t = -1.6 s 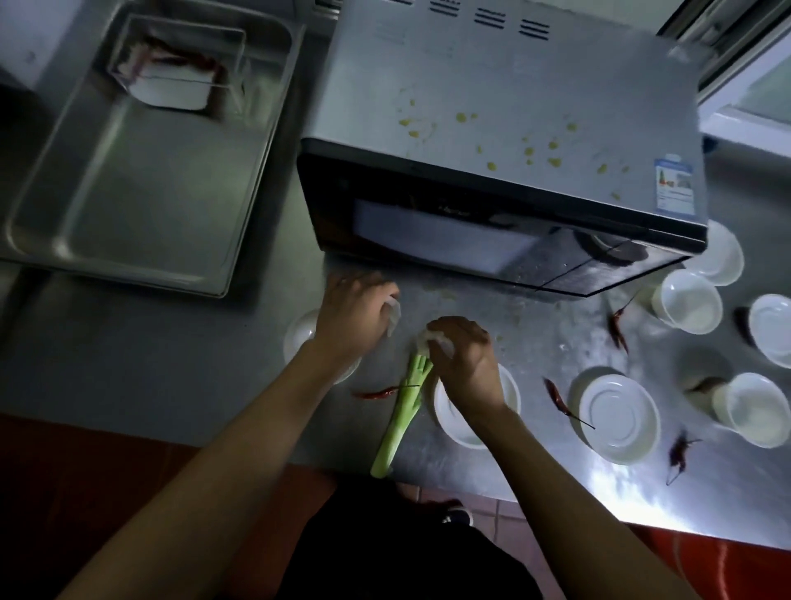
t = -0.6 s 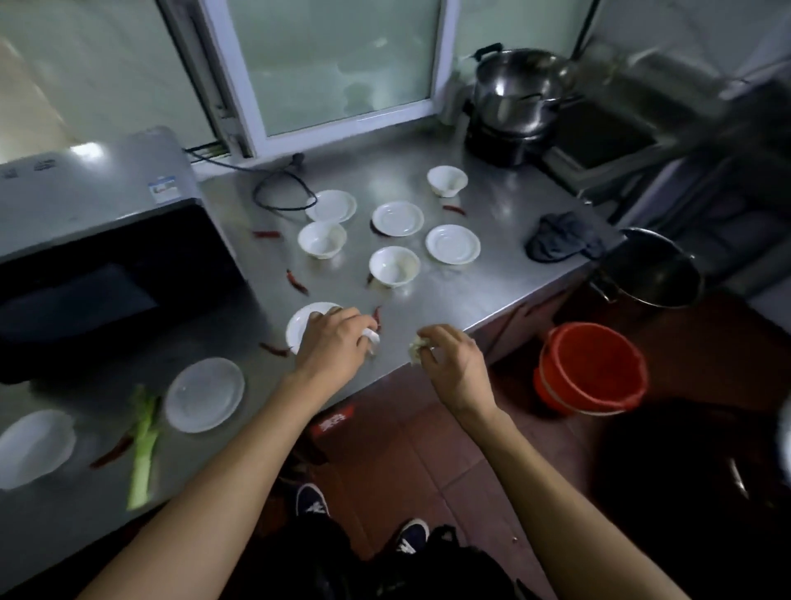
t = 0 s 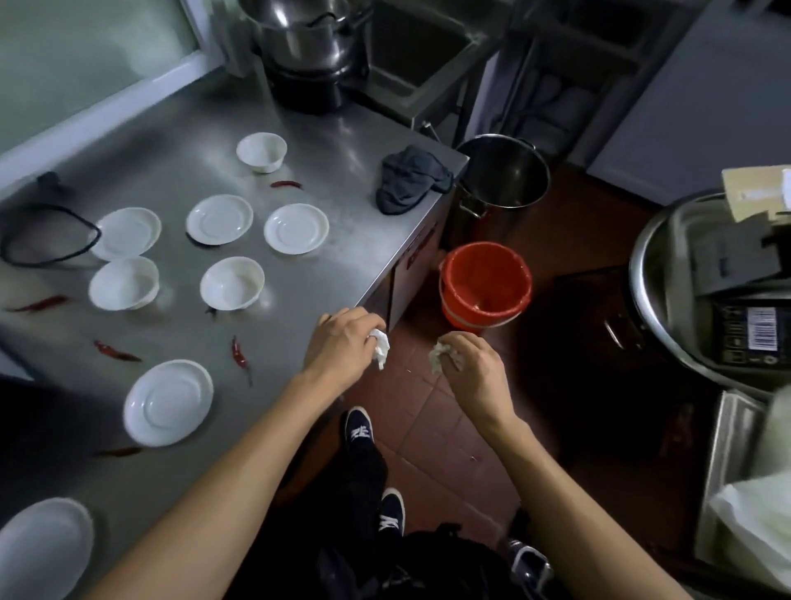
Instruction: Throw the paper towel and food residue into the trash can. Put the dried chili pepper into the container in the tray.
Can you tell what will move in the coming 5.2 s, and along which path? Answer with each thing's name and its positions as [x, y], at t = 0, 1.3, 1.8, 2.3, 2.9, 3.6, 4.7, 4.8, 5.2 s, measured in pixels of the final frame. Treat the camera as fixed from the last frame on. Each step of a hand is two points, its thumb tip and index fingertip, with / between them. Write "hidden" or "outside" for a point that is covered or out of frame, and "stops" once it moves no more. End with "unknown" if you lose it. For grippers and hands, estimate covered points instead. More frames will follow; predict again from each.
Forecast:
crumpled white paper towel: [379, 348] [481, 279] [479, 284] [472, 289] [470, 295] [470, 295] hidden hidden hidden
pale scrap of food residue: [440, 355] [559, 245] [548, 247] [522, 260] hidden hidden hidden hidden hidden
left hand: [369, 339]/[379, 331] [518, 225]/[526, 222] [512, 225]/[518, 225] [499, 235]/[505, 237] [490, 254]/[492, 252] [516, 206]/[513, 203] [425, 226]/[411, 216] [400, 237]/[386, 227] [303, 314]/[285, 304]
right hand: [445, 360]/[441, 346] [561, 246]/[561, 239] [549, 249]/[548, 245] [526, 260]/[522, 260] [517, 271]/[515, 268] [550, 230]/[546, 226] [469, 215]/[456, 201] [449, 222]/[432, 208] [350, 284]/[334, 266]

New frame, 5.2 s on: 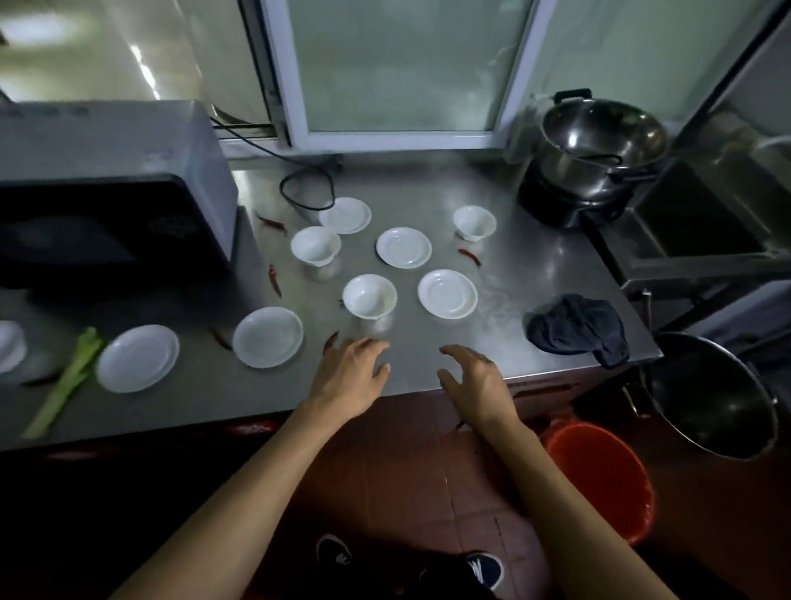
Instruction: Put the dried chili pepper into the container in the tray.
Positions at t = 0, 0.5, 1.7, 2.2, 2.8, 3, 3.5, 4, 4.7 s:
straight dried chili with thin stem: [274, 280] [274, 280] [274, 280] [276, 278] [276, 266] [274, 265] [265, 261] [236, 288] [25, 399]
dried chili with curved pointed tip: [272, 224] [272, 224] [272, 224] [272, 224] [271, 220] [271, 221] [292, 213] [272, 251] [80, 336]
left hand: [388, 362]/[385, 343] [256, 385]/[256, 368] [255, 262]/[255, 270] [273, 267]/[271, 269] [273, 256]/[270, 255] [272, 257]/[270, 254] [264, 254]/[263, 255] [233, 281]/[234, 276] [23, 389]/[20, 378]
right hand: [442, 372]/[443, 348] [313, 371]/[314, 349] [293, 257]/[295, 247] [288, 230]/[288, 222] [277, 218]/[275, 217] [279, 219]/[276, 222] [300, 217]/[295, 214] [281, 253]/[275, 249] [97, 340]/[80, 336]

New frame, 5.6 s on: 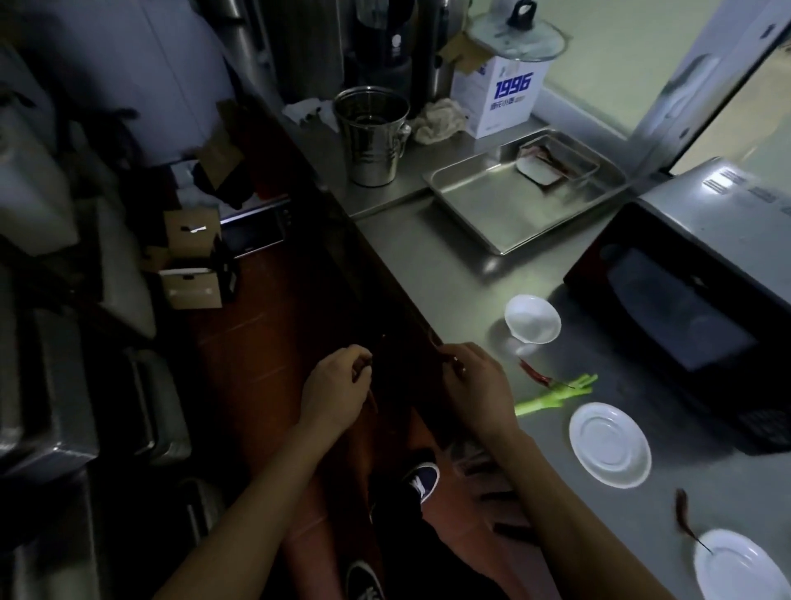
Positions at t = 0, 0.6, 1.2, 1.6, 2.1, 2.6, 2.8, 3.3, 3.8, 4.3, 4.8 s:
straight dried chili with thin stem: [362, 367] [418, 241] [481, 200] [517, 155] [554, 144] [542, 162] [538, 170] stops
dried chili with curved pointed tip: [444, 351] [478, 242] [531, 211] [544, 187] [570, 163] [569, 166] [560, 165] [546, 172] stops
left hand: [368, 367]/[371, 355] [423, 242]/[424, 235] [483, 195]/[483, 190] [515, 152]/[516, 147] [554, 138]/[556, 135] [542, 156]/[548, 149] [536, 152]/[546, 146] [539, 148]/[545, 145] [540, 158]/[549, 154] [523, 218]/[535, 215] [531, 324]/[548, 324]
right hand: [450, 369]/[440, 352] [486, 251]/[479, 238] [535, 216]/[533, 207] [545, 189]/[546, 180] [571, 162]/[573, 155] [570, 160]/[570, 154] [564, 161]/[562, 156] [560, 159]/[563, 155] [550, 176]/[557, 169] [542, 258]/[555, 252] [541, 386]/[560, 385]

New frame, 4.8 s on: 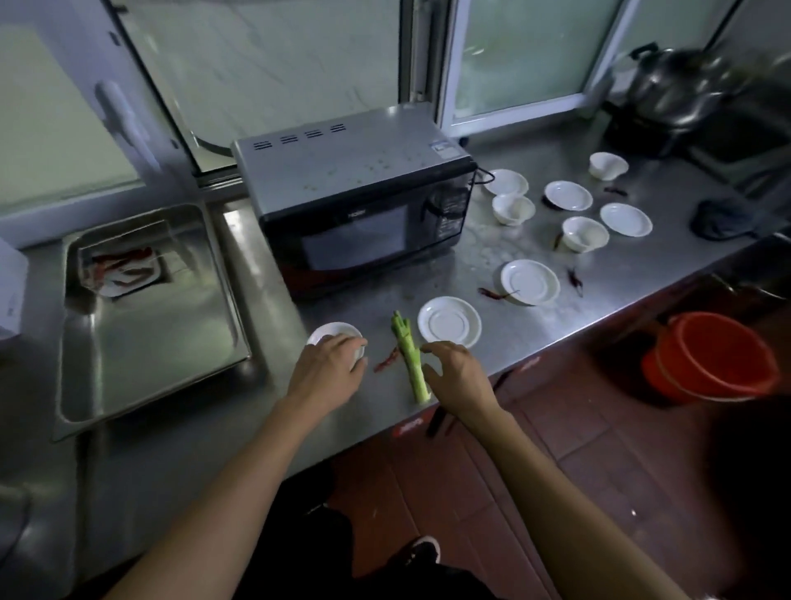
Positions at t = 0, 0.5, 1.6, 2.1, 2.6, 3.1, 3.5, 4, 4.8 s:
slender dried red chili: [387, 360] hidden hidden [437, 314] [443, 328] [372, 361] [254, 430] [177, 414] [106, 294]
dark dried chili with long stem: [492, 293] [492, 293] [492, 293] [482, 289] [475, 295] [411, 310] [314, 360] [237, 356] [163, 281]
left hand: [362, 358]/[362, 342] [393, 355]/[394, 350] [398, 348]/[399, 339] [438, 318]/[438, 310] [447, 331]/[443, 322] [375, 365]/[371, 353] [258, 435]/[256, 421] [181, 421]/[180, 406] [108, 303]/[111, 289]
right hand: [424, 367]/[422, 350] [460, 378]/[457, 362] [481, 309]/[473, 301] [499, 291]/[488, 290] [488, 293]/[479, 292] [431, 312]/[412, 306] [335, 363]/[315, 359] [257, 357]/[236, 355] [181, 286]/[163, 279]

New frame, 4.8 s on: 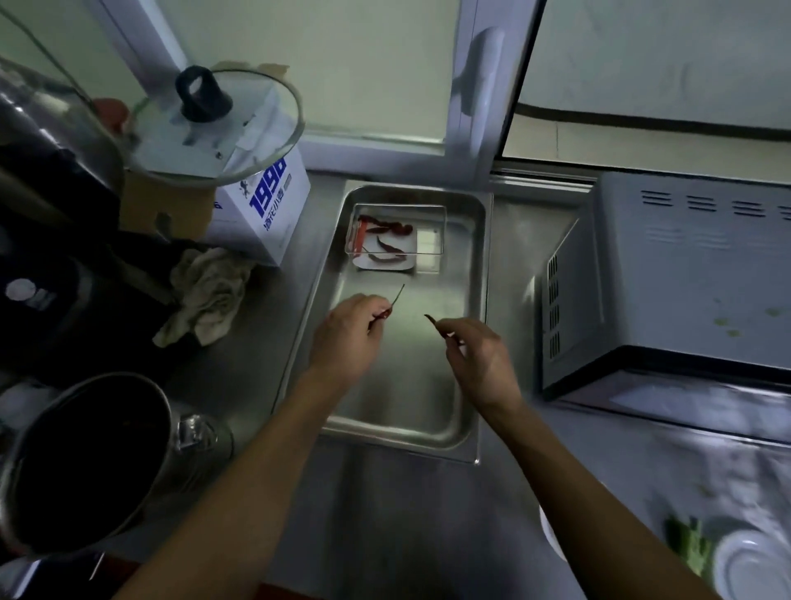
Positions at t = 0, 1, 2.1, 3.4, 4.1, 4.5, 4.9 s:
slender dried red chili: [382, 315] [391, 242] [366, 244] hidden hidden hidden hidden
dark dried chili with long stem: [440, 328] [413, 230] [374, 236] hidden hidden hidden hidden
left hand: [378, 324]/[387, 310] [386, 246]/[389, 240] [394, 296]/[395, 278] outside outside outside outside
right hand: [454, 342]/[441, 325] [427, 241]/[417, 226] [436, 296]/[434, 283] outside outside outside outside

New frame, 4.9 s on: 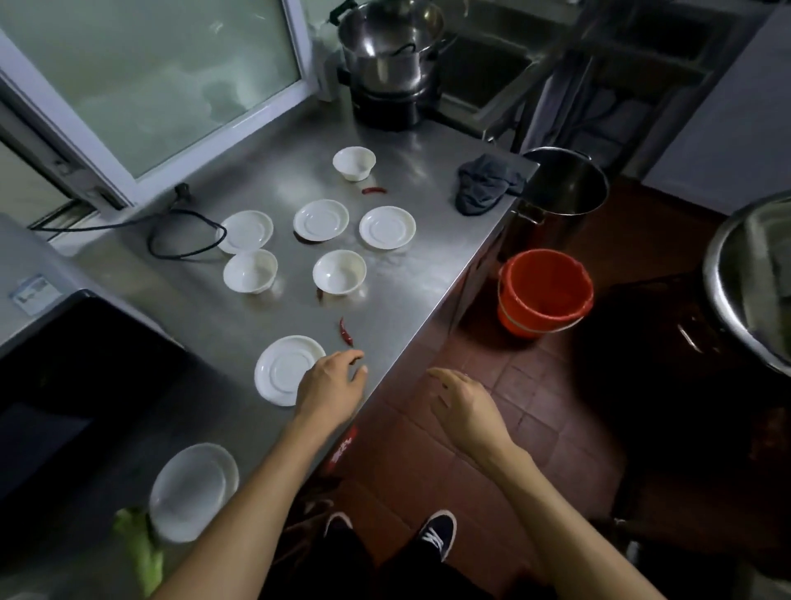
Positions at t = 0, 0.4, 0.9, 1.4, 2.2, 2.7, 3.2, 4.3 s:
wrinkled dried red chili: [346, 333] [346, 333] [354, 321] [364, 312] [359, 201] [359, 209] [362, 216] [324, 243]
short curved dried red chili: [374, 189] [374, 189] [374, 189] [374, 189] [376, 184] [374, 200] [376, 206] [338, 226]
left hand: [363, 365]/[361, 354] [347, 333]/[346, 328] [348, 328]/[352, 323] [358, 324]/[361, 316] [357, 199]/[359, 207] [360, 209]/[363, 209] [361, 217]/[364, 215] [325, 244]/[328, 245]
right hand: [438, 398]/[428, 371] [411, 344]/[399, 326] [389, 300]/[380, 287] [387, 260]/[379, 252] [390, 184]/[370, 178] [382, 192]/[381, 196] [381, 196]/[384, 198] [344, 212]/[343, 223]

